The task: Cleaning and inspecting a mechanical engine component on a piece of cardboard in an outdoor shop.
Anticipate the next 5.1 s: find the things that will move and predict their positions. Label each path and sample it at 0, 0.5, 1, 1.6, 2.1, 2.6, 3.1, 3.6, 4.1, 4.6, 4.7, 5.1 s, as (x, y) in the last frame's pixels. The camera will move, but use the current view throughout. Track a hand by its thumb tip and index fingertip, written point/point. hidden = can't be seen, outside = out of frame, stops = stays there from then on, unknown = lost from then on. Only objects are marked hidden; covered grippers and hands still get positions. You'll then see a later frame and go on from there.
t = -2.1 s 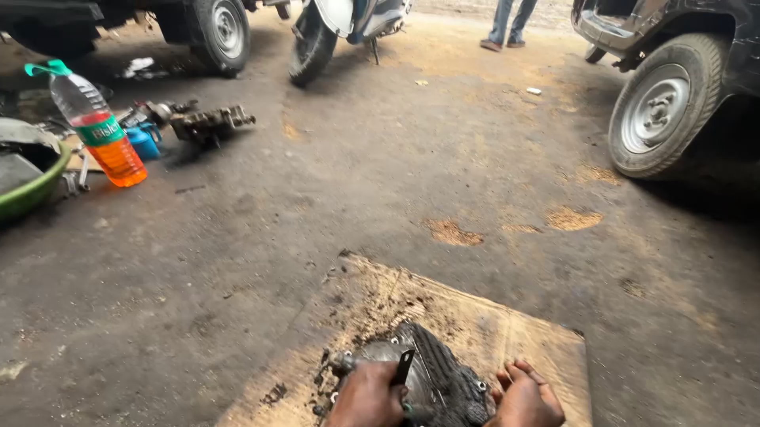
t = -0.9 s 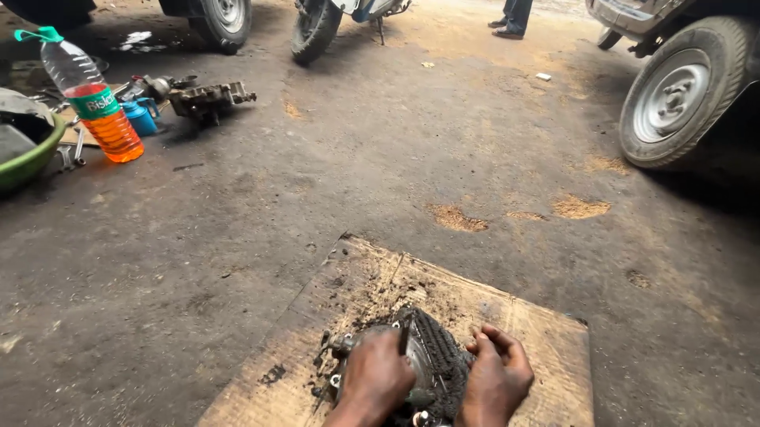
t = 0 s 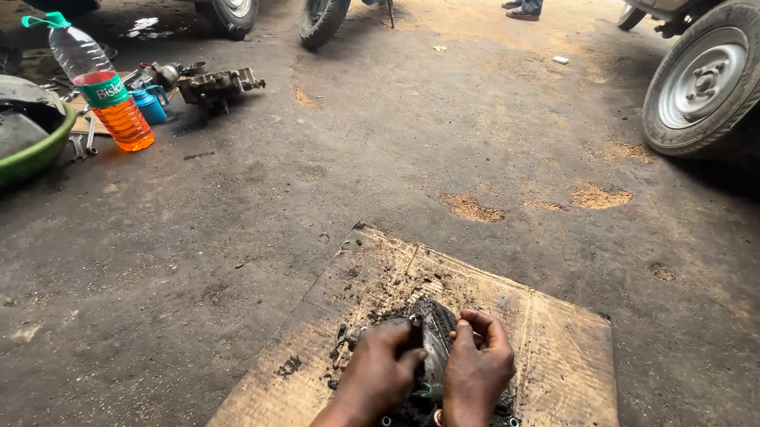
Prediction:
flat metal scraper blade: (414, 336) (359, 324) (346, 351) (354, 353) (375, 350) (380, 358) (347, 337) (367, 371) (358, 368) (369, 366) (370, 370) (344, 348)
left hand: (422, 353)/(422, 345) (374, 348)/(376, 354) (370, 365)/(370, 370) (375, 375)/(370, 365) (388, 371)/(383, 377) (393, 371)/(389, 372) (368, 350)/(366, 353) (381, 379)/(379, 375) (375, 382)/(372, 379) (385, 380)/(383, 378) (384, 381)/(381, 383) (363, 361)/(369, 361)
right hand: (463, 323)/(462, 316) (458, 325)/(457, 319) (459, 327)/(458, 319) (449, 332)/(445, 324) (447, 330)/(442, 325) (447, 332)/(444, 326) (451, 331)/(449, 324) (457, 329)/(456, 323) (454, 328)/(453, 324) (453, 333)/(451, 328) (455, 333)/(455, 328) (460, 333)/(460, 326)

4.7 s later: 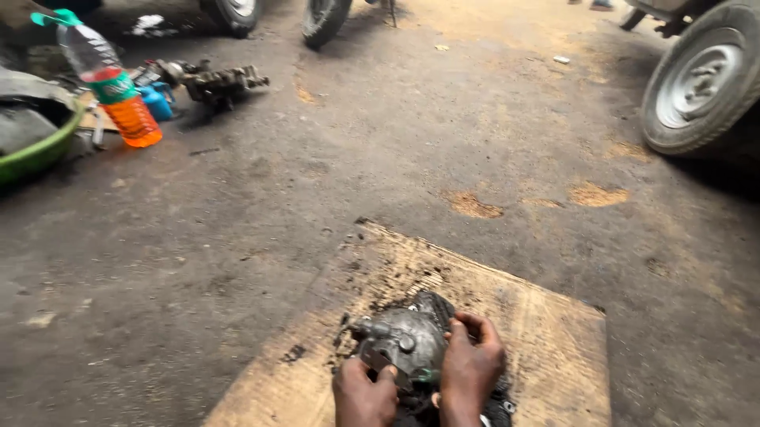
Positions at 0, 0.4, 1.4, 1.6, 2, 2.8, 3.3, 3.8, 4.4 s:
flat metal scraper blade: (376, 359) (352, 337) (380, 347) (395, 361) (402, 368) (385, 337) hidden hidden hidden
left hand: (390, 370)/(388, 372) (370, 349)/(376, 350) (391, 376)/(397, 360) (393, 381)/(401, 367) (399, 380)/(404, 368) (384, 354)/(397, 353) (393, 353)/(396, 352) (400, 371)/(405, 371) (406, 364)/(402, 349)
right hand: (459, 323)/(459, 318) (464, 323)/(464, 317) (465, 321)/(463, 316) (465, 319)/(465, 316) (462, 322)/(459, 319) (435, 320)/(430, 316) (435, 320)/(433, 317) (440, 317)/(437, 316) (443, 314)/(443, 313)

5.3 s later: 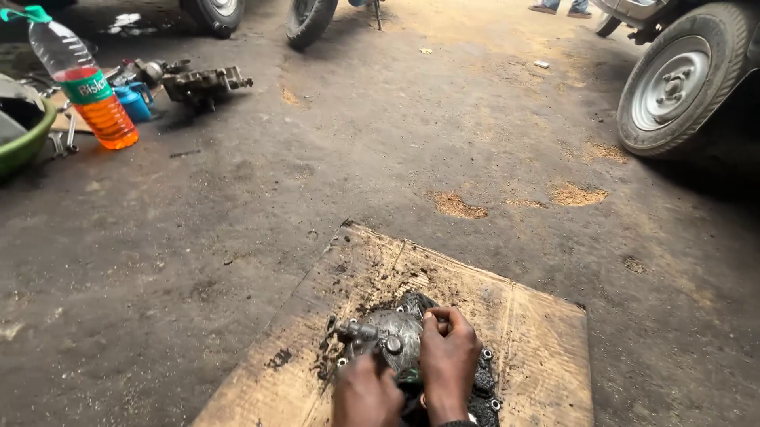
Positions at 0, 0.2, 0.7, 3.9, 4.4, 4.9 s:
left hand: (388, 369)/(380, 368) (397, 381)/(384, 375) (401, 382)/(388, 374) unknown
right hand: (432, 319)/(429, 318) (429, 319)/(428, 319) (435, 320)/(434, 319) (479, 317)/(480, 322) (505, 317)/(501, 320) (473, 311)/(472, 313)

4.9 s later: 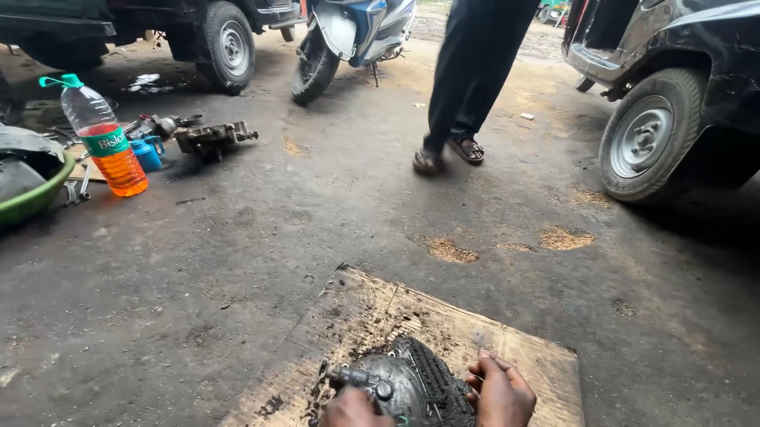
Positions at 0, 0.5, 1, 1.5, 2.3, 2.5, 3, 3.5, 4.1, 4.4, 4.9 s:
flat metal scraper blade: hidden hidden outside outside outside outside (413, 395) (408, 396) (400, 405) (408, 406) (420, 408)
right hand: (484, 357)/(483, 359) (465, 354)/(463, 352) (450, 350)/(446, 353) (443, 356)/(441, 354) (448, 357)/(445, 356) (467, 358)/(463, 357) (485, 355)/(482, 356) (458, 348)/(454, 348) (445, 352)/(443, 350) (455, 364)/(453, 362) (463, 367)/(463, 364)

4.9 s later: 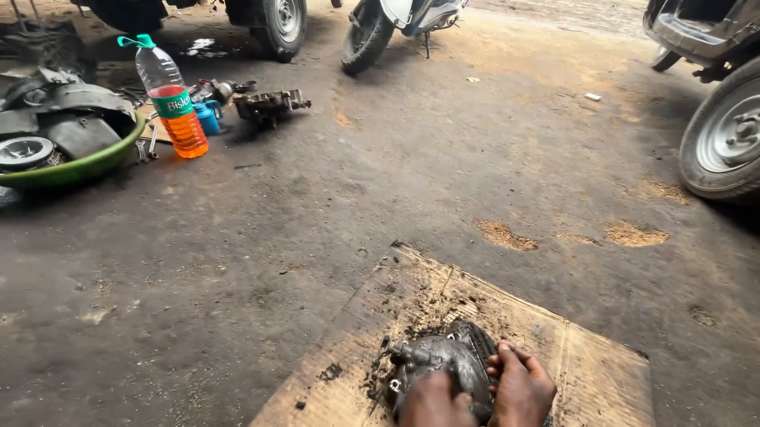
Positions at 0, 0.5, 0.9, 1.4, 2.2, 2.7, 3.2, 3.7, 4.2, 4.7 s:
flat metal scraper blade: (455, 382) (459, 383) (468, 399) (460, 394) (441, 393) (469, 380) (456, 383) stops
left hand: (457, 400)/(446, 392) (447, 392)/(444, 386) (470, 401)/(467, 391) (469, 407)/(471, 404) (437, 408)/(446, 406) (465, 400)/(462, 404) (452, 403)/(451, 405) (457, 409)/(461, 410) (456, 426)/(451, 409) (452, 407)/(453, 397)
right hand: (501, 347)/(501, 344) (497, 344)/(496, 342) (500, 345)/(500, 345) (497, 342)/(495, 339) (495, 341)/(493, 341) (494, 342)/(492, 340) (495, 342)/(492, 341) (496, 347)/(495, 344) (494, 344)/(492, 343) (487, 339)/(485, 338)

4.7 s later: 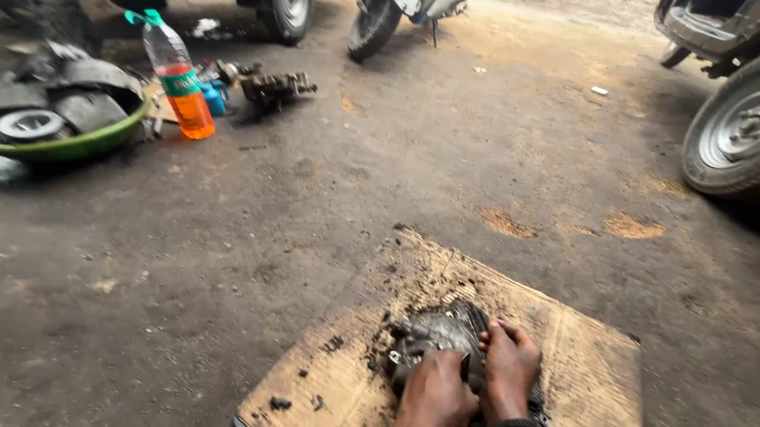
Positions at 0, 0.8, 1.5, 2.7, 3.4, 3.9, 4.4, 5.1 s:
flat metal scraper blade: (465, 366) (395, 371) (390, 368) (443, 387) (415, 378) (418, 375) (429, 392) (443, 393)
left hand: (459, 384)/(460, 376) (399, 371)/(400, 371) (398, 367)/(398, 367) (440, 385)/(436, 383) (408, 385)/(401, 387) (406, 385)/(402, 383) (411, 388)/(408, 402) (414, 393)/(426, 403)
right hand: (495, 325)/(493, 325) (500, 329)/(498, 326) (507, 331)/(505, 329) (509, 334)/(507, 332) (510, 336)/(510, 334) (511, 335)/(510, 332) (513, 333)/(511, 330) (507, 332)/(505, 332)

